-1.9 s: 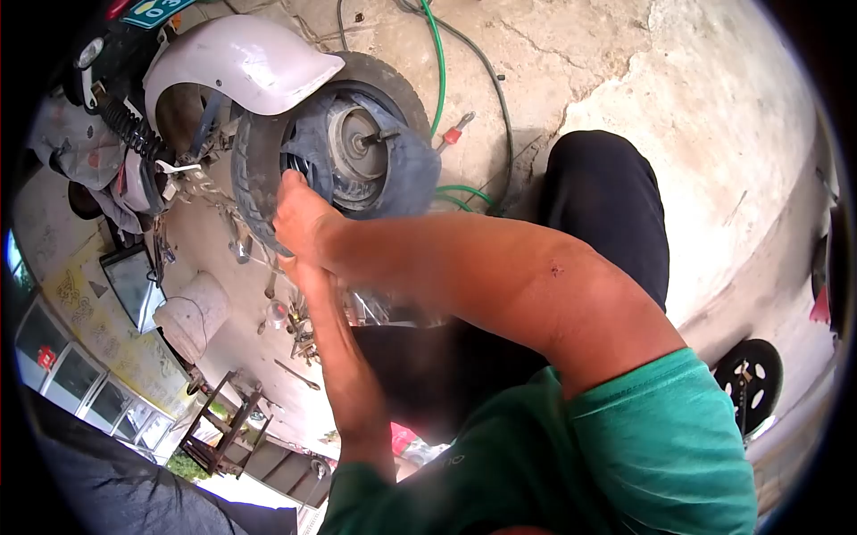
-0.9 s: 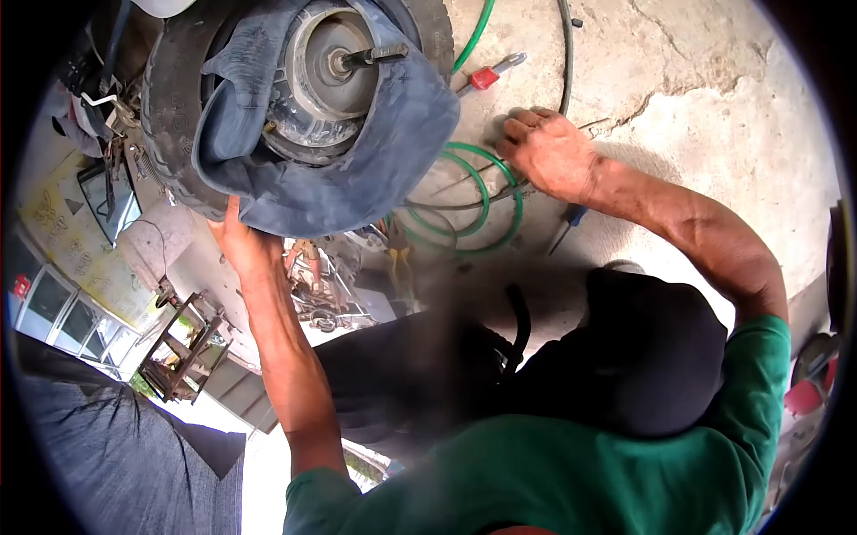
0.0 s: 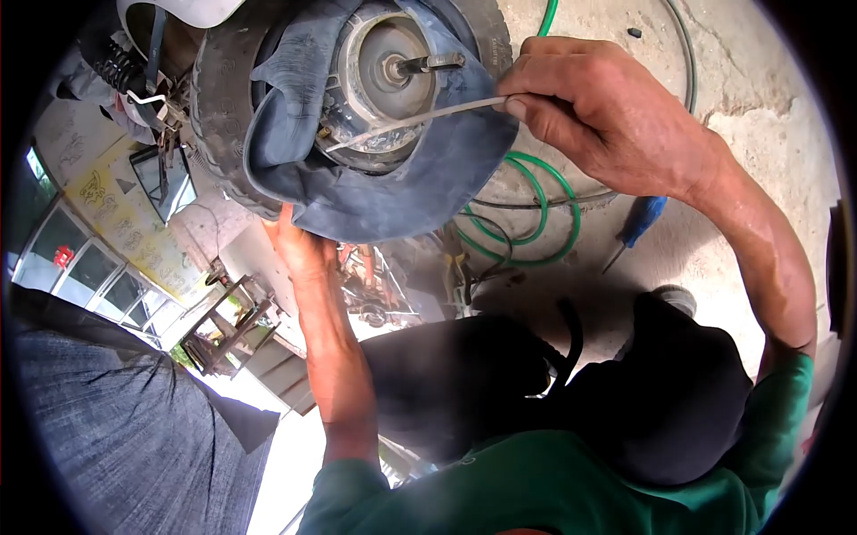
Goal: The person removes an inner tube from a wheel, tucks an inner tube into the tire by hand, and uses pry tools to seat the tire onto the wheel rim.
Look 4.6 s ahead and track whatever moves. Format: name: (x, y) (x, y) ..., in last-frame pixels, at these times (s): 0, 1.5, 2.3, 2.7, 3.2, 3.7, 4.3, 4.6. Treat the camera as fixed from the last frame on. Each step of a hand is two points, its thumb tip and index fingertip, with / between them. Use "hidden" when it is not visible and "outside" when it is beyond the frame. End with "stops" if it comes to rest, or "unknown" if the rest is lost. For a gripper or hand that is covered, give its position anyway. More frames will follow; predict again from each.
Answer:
scooter wheel with black tire: (351, 94) (347, 98) (321, 101) (285, 126) (265, 141) (250, 153) (249, 153) (260, 149)
gray-blue inner tube: (288, 100) (298, 103) (234, 163) (324, 231) (331, 234) (343, 224) (351, 205) (342, 216)
thin metal rod: (422, 119) (361, 125) hidden hidden hidden hidden hidden hidden
left hand: (284, 191)/(285, 169) (291, 196)/(280, 173) (306, 177)/(276, 156) (292, 183)/(278, 168) (292, 194)/(281, 170) (278, 189)/(272, 171) (277, 190)/(268, 170) (279, 196)/(271, 165)
right hand: (523, 109)/(514, 95) (389, 123)/(402, 113) (309, 233)/(288, 219) (294, 192)/(272, 179) (298, 191)/(276, 178) (289, 169)/(277, 160) (288, 150)/(284, 142) (220, 145)/(219, 148)

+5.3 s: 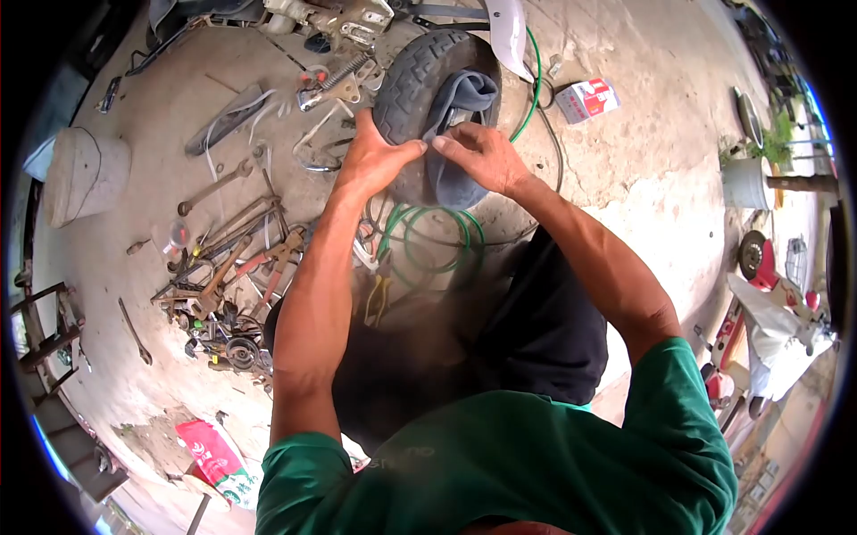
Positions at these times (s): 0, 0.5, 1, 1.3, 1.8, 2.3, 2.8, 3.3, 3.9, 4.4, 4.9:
scooter wheel with black tire: (437, 115) (446, 115) (449, 116) (449, 116) (447, 116) (448, 117) (448, 116) (444, 116) (471, 121) (465, 121) (454, 121)
gray-blue inner tube: (453, 107) (450, 104) (449, 99) (449, 99) (450, 99) (442, 100) (435, 99) (432, 94) (454, 91) (450, 92) (437, 90)
thin metal rod: hidden hidden hidden (562, 151) (568, 172) stops
long black cable: (560, 163) (560, 163) (560, 163) (593, 206) (586, 192) stops
left hand: (420, 143)/(382, 116) (425, 140)/(385, 112) (420, 141)/(389, 113) (422, 141)/(390, 115) (425, 140)/(384, 113) (427, 140)/(385, 111) (426, 139)/(385, 113) (430, 144)/(399, 103) (512, 184)/(486, 167) (503, 189)/(474, 179) (510, 206)/(477, 191)
right hand: (440, 144)/(449, 147) (476, 186)/(480, 164) (520, 172)/(519, 175) (573, 169)/(575, 173) (451, 235)/(450, 219) (455, 189)/(461, 174) (441, 183)/(445, 176) (442, 186)/(451, 177) (462, 195)/(469, 167) (497, 180)/(508, 160) (471, 164)/(475, 158)

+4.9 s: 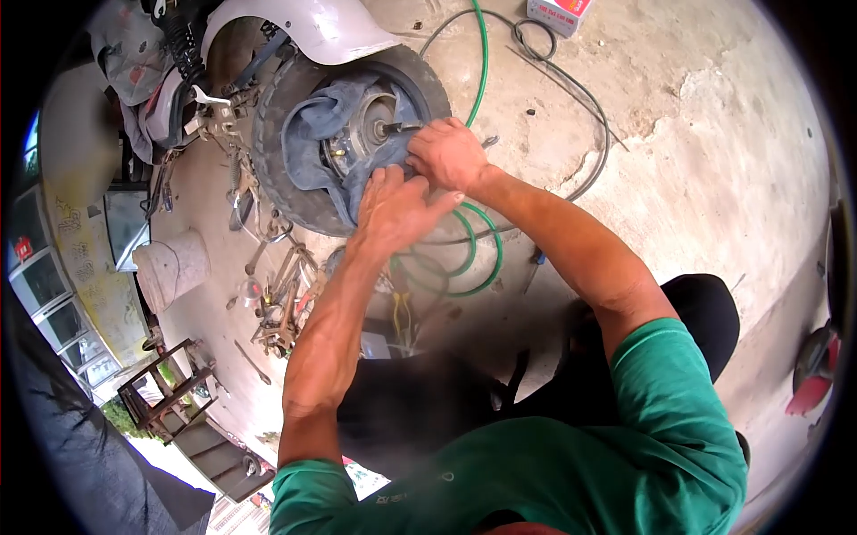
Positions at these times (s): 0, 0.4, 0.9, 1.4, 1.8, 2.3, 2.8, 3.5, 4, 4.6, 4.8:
left hand: (456, 202)/(420, 195) (453, 202)/(422, 198) (448, 194)/(413, 200) (438, 212)/(411, 193) (447, 196)/(416, 199) (438, 203)/(413, 201) (441, 211)/(420, 192) (447, 218)/(426, 197) (445, 220)/(423, 199) (349, 224)/(344, 197) (345, 224)/(342, 194)
right hand: (413, 163)/(417, 153) (414, 178)/(413, 160) (429, 174)/(419, 158) (439, 184)/(418, 158) (430, 174)/(420, 161) (433, 177)/(423, 165) (435, 172)/(436, 172) (435, 188)/(429, 173) (434, 195)/(416, 171) (421, 200)/(412, 172) (418, 204)/(410, 177)

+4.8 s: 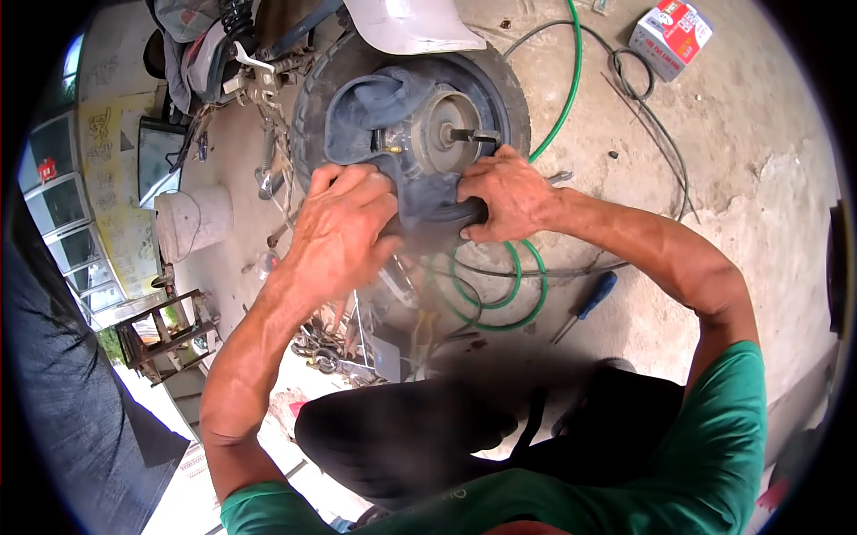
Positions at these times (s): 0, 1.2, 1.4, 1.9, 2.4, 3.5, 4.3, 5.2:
left hand: (387, 245)/(391, 211) (419, 190)/(407, 186) (409, 203)/(403, 188) (349, 226)/(321, 222) (352, 215)/(354, 205) (351, 219)/(352, 196) (354, 222)/(350, 194) (344, 219)/(353, 196)
right hand: (474, 234)/(471, 200) (466, 231)/(447, 180) (447, 225)/(439, 185) (423, 193)/(446, 195) (423, 197)/(450, 188) (423, 183)/(444, 191) (422, 176)/(432, 181) (396, 221)/(423, 199)

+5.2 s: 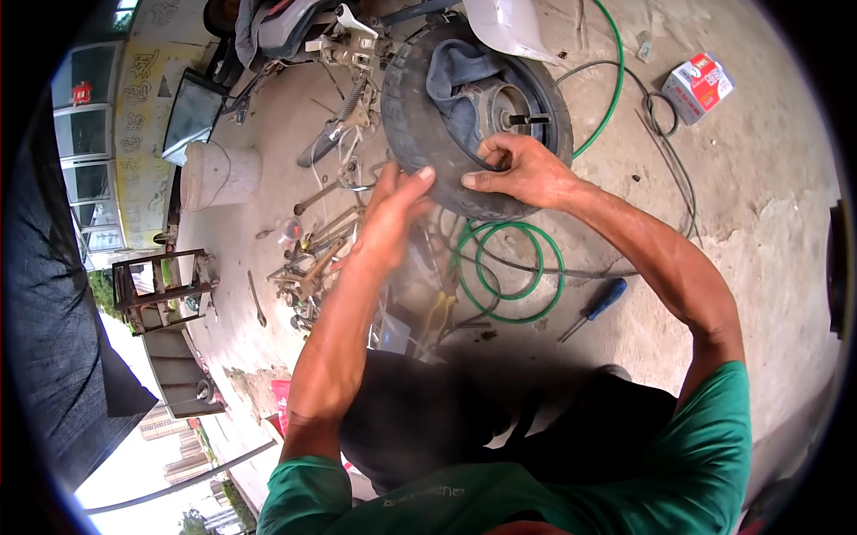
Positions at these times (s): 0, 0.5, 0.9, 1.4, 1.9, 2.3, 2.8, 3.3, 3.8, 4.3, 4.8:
gray-blue inner tube: (451, 74) (456, 72) (457, 66) (457, 69) (457, 71) (462, 71) (465, 70) (472, 69) (473, 66) (473, 67) (463, 74)
right hand: (465, 180)/(484, 173) (453, 203)/(487, 167) (459, 198)/(498, 151) (446, 189)/(489, 146) (452, 197)/(490, 140) (450, 197)/(483, 151) (451, 201)/(467, 168) (463, 194)/(483, 173) (469, 123)/(479, 144) (451, 158)/(482, 164) (439, 161)/(456, 170)

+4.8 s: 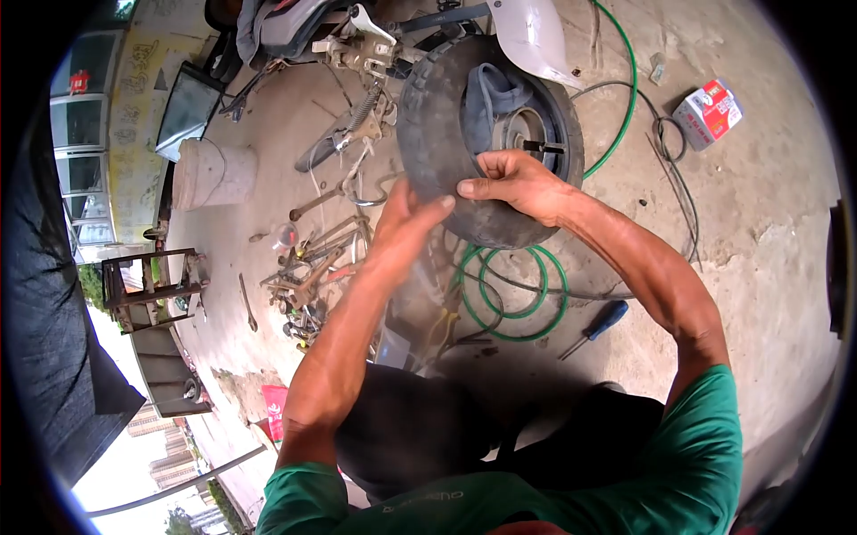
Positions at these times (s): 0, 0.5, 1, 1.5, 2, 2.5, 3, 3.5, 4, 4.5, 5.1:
scooter wheel with black tire: (490, 142) (491, 139) (490, 138) (453, 138) (425, 143) (444, 130) (436, 131) (443, 133) (454, 129) stops
gray-blue inner tube: (489, 94) (490, 91) (488, 87) (477, 88) (464, 89) (466, 85) (466, 89) (479, 98) (478, 98) (467, 81) (483, 89)
left hand: (447, 196)/(436, 175) (447, 200)/(437, 175) (447, 200)/(436, 177) (437, 205)/(437, 179) (410, 210)/(409, 179) (425, 211)/(429, 181) (417, 203)/(423, 180) (416, 193)/(422, 177) (419, 192)/(425, 177) (419, 201)/(424, 180) (415, 201)/(424, 183)
right hand: (459, 186)/(475, 194) (476, 141)/(499, 147) (473, 113)/(479, 135) (428, 129)/(490, 132) (422, 129)/(486, 138) (406, 147)/(484, 142) (398, 146)/(465, 132) (415, 155)/(489, 130) (412, 164)/(487, 143) (445, 114)/(470, 110) (468, 117)/(507, 110)

